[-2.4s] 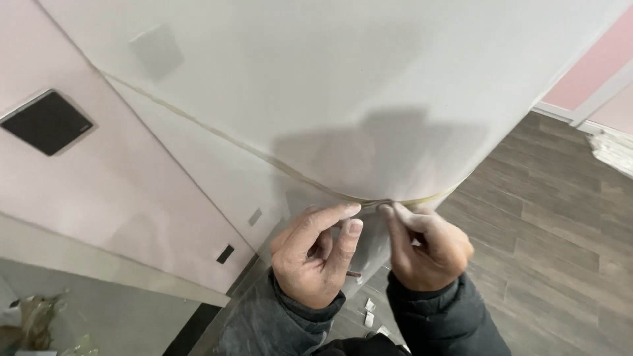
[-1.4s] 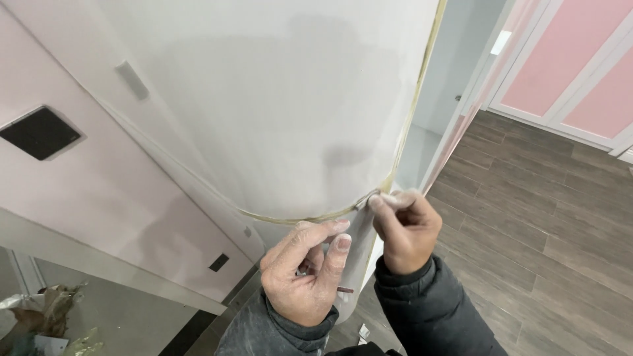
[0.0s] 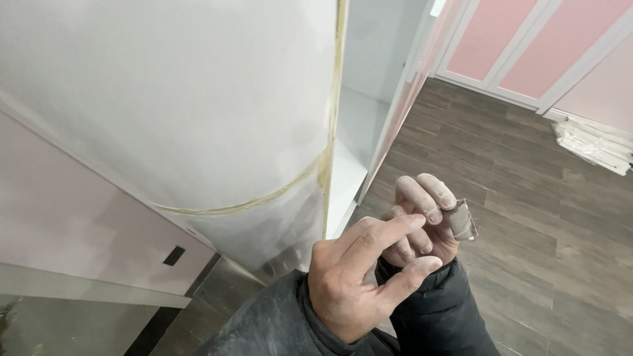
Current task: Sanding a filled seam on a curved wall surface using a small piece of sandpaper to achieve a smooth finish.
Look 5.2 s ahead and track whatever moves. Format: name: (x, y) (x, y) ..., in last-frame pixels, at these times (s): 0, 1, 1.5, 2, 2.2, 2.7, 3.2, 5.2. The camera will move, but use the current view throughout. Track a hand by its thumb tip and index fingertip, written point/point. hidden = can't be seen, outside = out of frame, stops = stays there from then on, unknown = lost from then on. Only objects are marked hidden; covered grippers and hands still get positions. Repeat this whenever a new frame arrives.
worn dusty gray sandpaper scrap: (461, 221) (400, 277) hidden hidden hidden hidden hidden hidden
larger folded red sandpaper sheet: hidden (344, 276) (370, 267) (354, 317) (356, 352) outside outside hidden
left hand: (434, 257)/(416, 220) (298, 204)/(343, 195) (372, 255)/(371, 244) (353, 312)/(360, 304) (348, 334)/(354, 331) outside outside outside
right hand: (447, 215)/(448, 208) (391, 284)/(391, 238) (387, 261)/(388, 249) (379, 325)/(382, 321) outside outside outside outside

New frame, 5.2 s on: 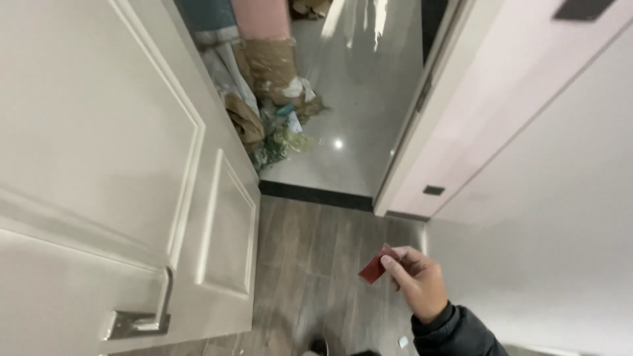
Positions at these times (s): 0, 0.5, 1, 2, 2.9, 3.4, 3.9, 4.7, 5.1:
small folded red sandpaper piece: (377, 265) (337, 250) (466, 234) outside outside outside outside outside outside
larger folded red sandpaper sheet: hidden hidden hidden (613, 140) outside (632, 173) outside (630, 176) (630, 182)
right hand: (388, 258)/(384, 263) (343, 242)/(338, 248) (480, 229)/(473, 230) outside outside outside outside outside outside

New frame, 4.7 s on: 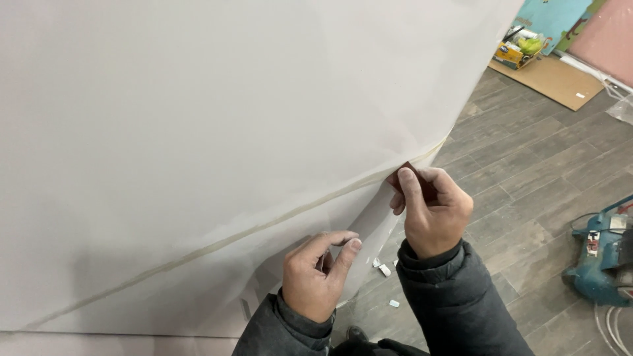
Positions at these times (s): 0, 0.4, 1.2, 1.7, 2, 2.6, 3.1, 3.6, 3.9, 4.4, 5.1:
small folded red sandpaper piece: (404, 176) (396, 170) (388, 173) (389, 178) (402, 169) (397, 168) (413, 164) (410, 162) (413, 164) (410, 168) (404, 175)
larger folded red sandpaper sheet: (322, 263) (324, 259) (320, 260) (322, 257) (321, 257) (321, 256) (305, 256) (288, 256) (269, 266) (316, 264) hidden
left hand: (358, 243)/(356, 242) (359, 243)/(357, 243) (355, 242)/(352, 229) (354, 240)/(351, 222) (353, 240)/(350, 223) (353, 239)/(347, 217) (343, 225)/(313, 202) (291, 228)/(219, 236) (269, 235)/(186, 252) (342, 242)/(273, 220) (341, 247)/(312, 212)
right hand: (400, 173)/(397, 184) (392, 167)/(390, 177) (393, 166)/(395, 170) (384, 168)/(389, 169) (393, 166)/(395, 174) (399, 161)/(405, 168) (411, 153)/(412, 164) (408, 150)/(413, 166) (414, 147)/(417, 157) (412, 159)/(413, 163) (402, 164)/(403, 167)

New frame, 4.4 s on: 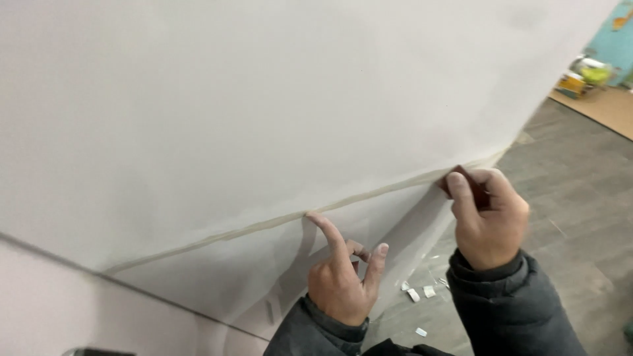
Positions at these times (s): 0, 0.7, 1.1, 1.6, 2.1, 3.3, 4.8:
small folded red sandpaper piece: (461, 183) (456, 189) (456, 176) (448, 185) (447, 185) (440, 193) (435, 191)
left hand: (383, 249)/(317, 217) (382, 253)/(356, 214) (381, 253)/(367, 218) (377, 250)/(357, 212) (378, 250)/(357, 213) (377, 249)/(357, 213) (371, 244)/(346, 210)
right hand: (464, 173)/(465, 178) (454, 177)/(454, 180) (457, 170)/(457, 182) (450, 173)/(447, 181) (450, 171)/(444, 185) (439, 182)/(439, 185) (430, 183)/(435, 191)

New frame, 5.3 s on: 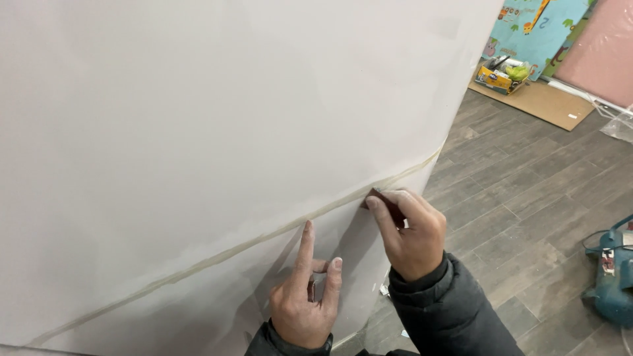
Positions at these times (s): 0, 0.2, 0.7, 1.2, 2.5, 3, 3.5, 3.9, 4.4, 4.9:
small folded red sandpaper piece: (381, 203) (402, 188) (401, 189) (401, 189) (394, 195) (388, 197) (379, 196) (403, 185) (383, 194) (360, 204)
right hand: (376, 196)/(381, 191) (392, 185)/(397, 191) (395, 183)/(398, 187) (399, 181)/(402, 187) (391, 187)/(397, 189) (388, 186)/(390, 188) (377, 187)/(381, 187) (387, 182)/(392, 186) (371, 194)/(376, 196) (358, 199)/(364, 198)

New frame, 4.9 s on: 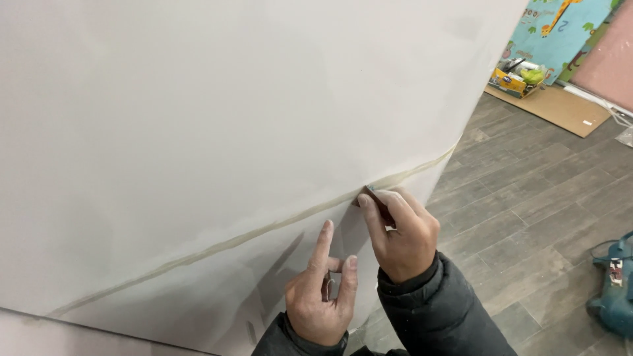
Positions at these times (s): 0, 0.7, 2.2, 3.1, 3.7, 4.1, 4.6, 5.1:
small folded red sandpaper piece: (372, 201) (416, 188) (405, 187) (393, 186) (371, 196) (393, 187) (365, 198) (410, 182)
larger folded red sandpaper sheet: (327, 287) (326, 291) (327, 287) (306, 283) (300, 285) (299, 289) (293, 292) (304, 292)
left hand: (348, 258)/(327, 230) (348, 260)/(325, 230) (345, 259)/(322, 229) (326, 255)/(294, 223) (318, 253)/(287, 222) (314, 255)/(281, 227) (309, 257)/(278, 228) (320, 259)/(292, 230)
right hand: (370, 196)/(375, 195) (397, 186)/(402, 190) (403, 179)/(404, 181) (386, 181)/(388, 188) (360, 196)/(363, 196) (375, 186)/(377, 191) (365, 194)/(369, 194) (402, 176)/(404, 183)

